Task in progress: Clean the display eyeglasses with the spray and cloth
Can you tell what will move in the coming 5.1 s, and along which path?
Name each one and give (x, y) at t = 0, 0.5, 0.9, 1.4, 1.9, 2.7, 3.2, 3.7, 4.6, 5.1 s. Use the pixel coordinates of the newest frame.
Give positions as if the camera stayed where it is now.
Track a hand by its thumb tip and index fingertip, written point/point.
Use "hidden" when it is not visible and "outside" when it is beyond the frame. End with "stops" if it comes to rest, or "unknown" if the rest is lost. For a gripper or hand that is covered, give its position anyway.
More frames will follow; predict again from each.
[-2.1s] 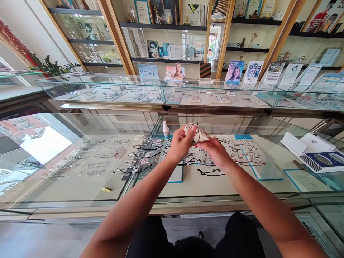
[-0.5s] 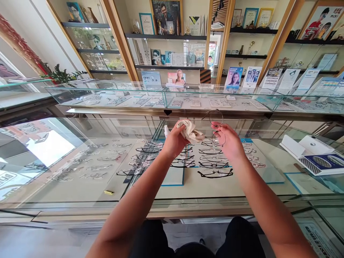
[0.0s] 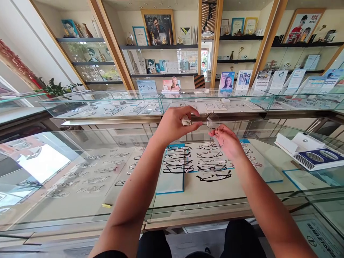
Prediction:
round thin-rimmed eyeglasses: (214, 129) (211, 133) (197, 116) (187, 95) (188, 94) (190, 93) (187, 91) stops
beige cleaning cloth: (186, 120) (191, 125) (172, 117) (153, 107) (155, 110) (157, 113) (155, 110) stops
left hand: (203, 124)/(199, 119) (206, 132)/(206, 115) (189, 118)/(187, 101) (175, 103)/(161, 86) (179, 104)/(163, 86) (183, 108)/(160, 87) (180, 103)/(158, 81) (174, 101)/(155, 82) (175, 103)/(152, 81) (176, 101)/(154, 84)
right hand: (217, 131)/(217, 134) (214, 131)/(214, 134) (199, 109)/(200, 118) (216, 106)/(212, 91) (203, 107)/(207, 82) (202, 107)/(209, 79) (199, 105)/(209, 80) (198, 104)/(208, 76) stops

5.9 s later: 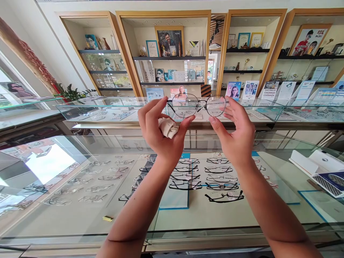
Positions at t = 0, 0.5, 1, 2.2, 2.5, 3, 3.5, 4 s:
round thin-rimmed eyeglasses: (199, 105) (200, 106) (203, 105) (201, 105) (200, 105) (201, 107) (203, 108) (209, 113)
beige cleaning cloth: (168, 128) (169, 129) (170, 123) (169, 126) (169, 125) (171, 123) (173, 122) (182, 125)
left hand: (190, 117)/(167, 99) (192, 118)/(169, 100) (191, 115)/(175, 100) (193, 116)/(170, 101) (188, 116)/(167, 99) (189, 115)/(173, 100) (191, 115)/(176, 101) (201, 122)/(188, 104)
right hand: (210, 120)/(222, 96) (210, 121)/(223, 95) (215, 120)/(230, 93) (212, 119)/(225, 94) (213, 120)/(226, 94) (232, 109)/(224, 101) (233, 108)/(221, 98) (219, 114)/(216, 112)

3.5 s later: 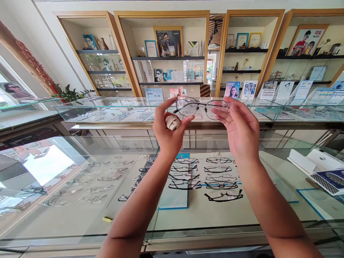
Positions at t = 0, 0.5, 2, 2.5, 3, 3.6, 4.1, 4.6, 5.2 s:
round thin-rimmed eyeglasses: (202, 108) (208, 113) (202, 116) (196, 140) (191, 188) (186, 193) stops
beige cleaning cloth: (173, 122) (181, 125) (186, 126) (182, 141) (184, 187) (186, 183) (185, 174) (182, 151) (185, 155)
black-framed eyeglasses: (185, 186) (185, 186) (185, 186) (185, 186) hidden hidden (187, 181) (197, 152) (197, 151)
left hand: (190, 115)/(175, 101) (200, 122)/(187, 104) (207, 120)/(201, 126) (193, 141)/(192, 146) (180, 189)/(183, 196) (183, 185)/(185, 188) (182, 177)/(183, 180) (198, 151)/(192, 154) (199, 153)/(194, 155)
right hand: (231, 108)/(219, 98) (218, 114)/(214, 112) (206, 126)/(197, 124) (219, 125)/(234, 141) (229, 147)/(237, 160) (227, 147)/(234, 157) (227, 147)/(235, 158) (203, 144)/(212, 155) (199, 155)/(200, 157)

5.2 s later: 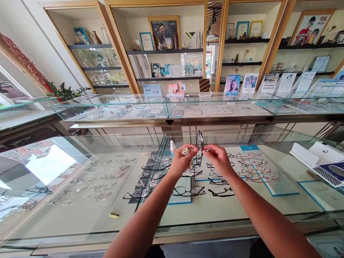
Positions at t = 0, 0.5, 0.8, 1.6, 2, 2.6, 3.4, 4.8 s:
beige cleaning cloth: (187, 151) (187, 151) (188, 152) (192, 154) (183, 150) (190, 153) (192, 154) (190, 164)
black-framed eyeglasses: (199, 148) (198, 147) (199, 148) (204, 148) (192, 148) (200, 147) (214, 140) (214, 141)
left hand: (201, 150)/(196, 151) (198, 147)/(197, 148) (198, 148)/(197, 150) (203, 151)/(201, 152) (192, 142)/(190, 146) (202, 149)/(199, 151) (196, 148)/(190, 144) (189, 153)/(188, 146)
right hand: (201, 151)/(202, 153) (209, 144)/(209, 147) (219, 139)/(221, 135) (212, 148)/(213, 133) (211, 145)/(211, 146) (197, 156)/(196, 148) (207, 146)/(204, 141) (207, 147)/(204, 143)

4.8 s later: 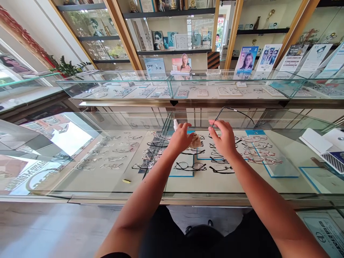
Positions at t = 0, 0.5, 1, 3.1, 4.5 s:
small white spray bottle: (176, 125) (176, 125) (177, 127) (195, 135) (175, 126)
left hand: (192, 133)/(191, 127) (184, 128)/(173, 115) (179, 129)/(178, 126) (196, 124)/(197, 134) (177, 129)/(175, 123)
right hand: (210, 127)/(207, 124) (211, 127)/(208, 124) (211, 128)/(208, 124) (210, 124)/(203, 130) (212, 123)/(205, 128)

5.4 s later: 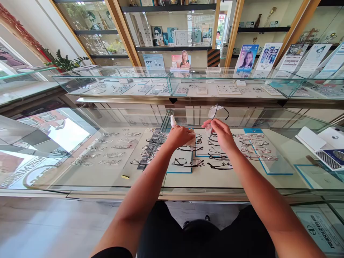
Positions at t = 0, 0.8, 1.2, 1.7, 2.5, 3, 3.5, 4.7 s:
beige cleaning cloth: (191, 138) (192, 129) (197, 134) (200, 141) (194, 124) (196, 118) hidden (201, 121)
black-framed eyeglasses: (213, 120) (210, 121) (213, 121) (214, 122) (216, 120) (204, 124) (203, 127) (203, 127)
left hand: (193, 135)/(189, 137) (189, 118)/(182, 115) (189, 122)/(185, 119) (204, 128)/(201, 133) (190, 117)/(188, 118) (200, 123)/(196, 126) unknown
right hand: (211, 120)/(204, 125) (209, 123)/(201, 130) (213, 120)/(205, 126) (214, 121)/(206, 128) (215, 120)/(207, 127) (202, 128)/(197, 136) (199, 131)/(196, 141) (199, 132)/(196, 143)

